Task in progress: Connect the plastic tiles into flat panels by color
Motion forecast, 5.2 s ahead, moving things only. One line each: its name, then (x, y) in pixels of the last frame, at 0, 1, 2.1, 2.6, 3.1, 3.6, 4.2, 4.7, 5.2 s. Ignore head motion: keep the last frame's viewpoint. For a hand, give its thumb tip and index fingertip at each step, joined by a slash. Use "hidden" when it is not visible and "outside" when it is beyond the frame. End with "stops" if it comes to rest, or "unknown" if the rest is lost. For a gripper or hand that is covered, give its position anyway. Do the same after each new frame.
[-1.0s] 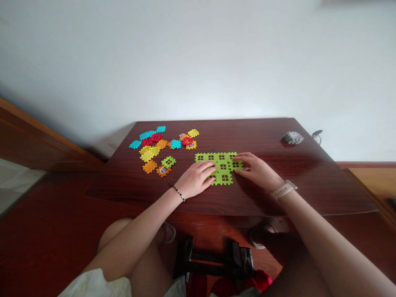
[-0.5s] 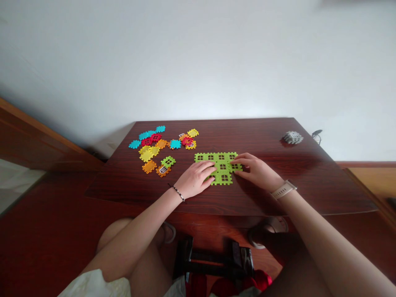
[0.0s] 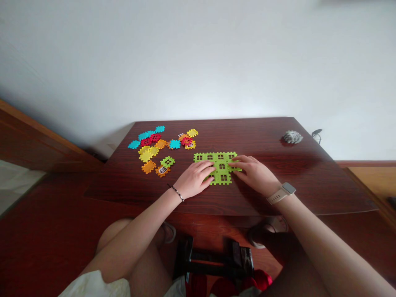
green window tile: (168, 162) (168, 162) (168, 162) (168, 162) (168, 162) (170, 159) (173, 155) (202, 169) (213, 175)
left hand: (213, 177)/(218, 170) (213, 177)/(218, 170) (211, 175)/(216, 169) (209, 174)/(215, 168) (208, 173)/(214, 167) (184, 160)/(182, 152) (172, 157)/(177, 153) (207, 171)/(208, 163) (214, 179)/(214, 164)
right hand: (235, 170)/(227, 166) (235, 170)/(227, 166) (229, 173)/(225, 166) (227, 171)/(222, 165) (226, 171)/(223, 164) (230, 170)/(224, 164) (230, 170)/(224, 164) (222, 175)/(217, 163) (220, 178)/(211, 169)

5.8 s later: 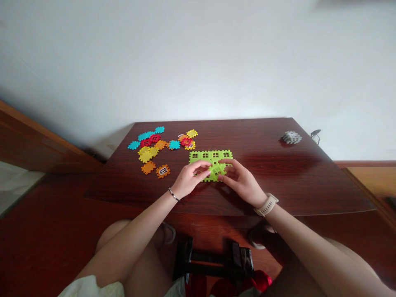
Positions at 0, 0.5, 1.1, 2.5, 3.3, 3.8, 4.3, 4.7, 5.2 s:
green window tile: (217, 169) (217, 175) (221, 174) (232, 174) stops
right hand: (219, 176)/(218, 165) (219, 182)/(212, 166) (222, 181)/(217, 168) (235, 176)/(229, 175) (231, 176)/(227, 173) (230, 177)/(228, 174) (231, 179)/(227, 172) (238, 177)/(234, 173) (233, 177)/(230, 171)

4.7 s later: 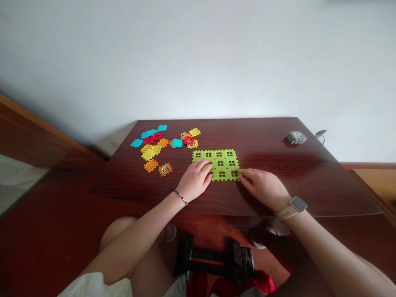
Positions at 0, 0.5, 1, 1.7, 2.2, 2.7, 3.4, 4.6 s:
green window tile: (232, 163) (232, 163) (232, 163) (232, 163) (231, 164) (234, 161) (243, 163) (243, 164)
green window tile: (234, 174) (233, 173) (235, 173) (234, 173) (233, 174) (235, 174) (242, 177) (243, 179)
left hand: (211, 174)/(215, 169) (211, 173)/(215, 168) (211, 174)/(215, 169) (211, 173)/(215, 168) (200, 163)/(196, 154) (197, 161)/(189, 145) (206, 163)/(206, 156) (207, 163)/(206, 157)
right hand: (241, 177)/(237, 172) (236, 177)/(232, 171) (232, 180)/(233, 186) (230, 177)/(226, 176) (237, 170)/(238, 155) (241, 164)/(245, 155) (241, 160)/(242, 153) (238, 162)/(239, 154)

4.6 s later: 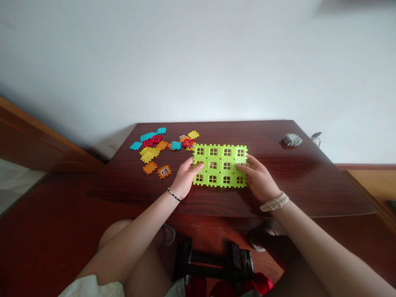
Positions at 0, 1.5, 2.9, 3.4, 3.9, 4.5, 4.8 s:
green tile panel: (220, 166) (223, 176) (219, 169) (219, 175) (215, 164) stops
left hand: (206, 165)/(205, 159) (213, 176)/(215, 169) (207, 167)/(207, 161) (222, 177)/(219, 166) (217, 173)/(217, 163) (218, 176)/(218, 165) (221, 176)/(221, 169)
right hand: (235, 163)/(236, 156) (231, 174)/(224, 168) (229, 162)/(231, 156) (220, 164)/(223, 153) (218, 166)/(221, 164) (218, 170)/(219, 165) (216, 173)/(217, 164)

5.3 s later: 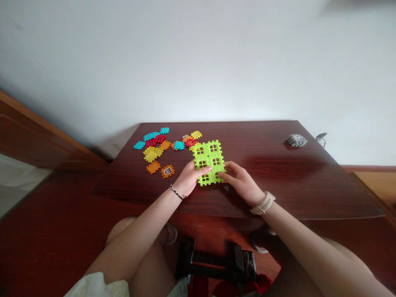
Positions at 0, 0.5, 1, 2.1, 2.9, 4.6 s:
green tile panel: (209, 163) (216, 159) (215, 161) (219, 162) (219, 162) (211, 153)
left hand: (214, 168)/(213, 159) (217, 171)/(214, 163) (215, 168)/(214, 167) (214, 167)/(211, 168) (215, 168)/(212, 170) (205, 160)/(203, 162)
right hand: (219, 173)/(218, 169) (225, 165)/(224, 168) (224, 166)/(225, 169) (226, 165)/(226, 169) (288, 142)/(319, 131) (221, 164)/(223, 147)

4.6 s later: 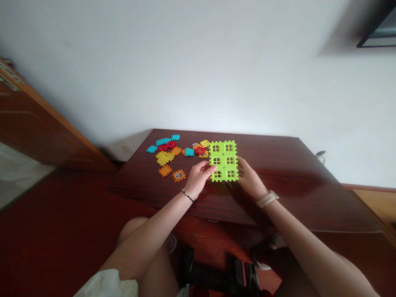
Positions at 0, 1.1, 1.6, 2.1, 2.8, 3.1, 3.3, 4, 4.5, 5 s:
green tile panel: (224, 161) (275, 150) (287, 165) (287, 165) (286, 164) (286, 164) (289, 161) (297, 160) stops
left hand: (218, 167)/(215, 169) (222, 171)/(222, 174) (225, 175)/(224, 177) (224, 175)/(223, 177) (224, 176)/(223, 177) (224, 176)/(223, 178) (224, 176)/(223, 177) (219, 173)/(219, 173) (216, 176)/(218, 167) (223, 181)/(221, 166)
right hand: (231, 172)/(233, 157) (280, 159)/(281, 153) (296, 169)/(297, 165) unknown

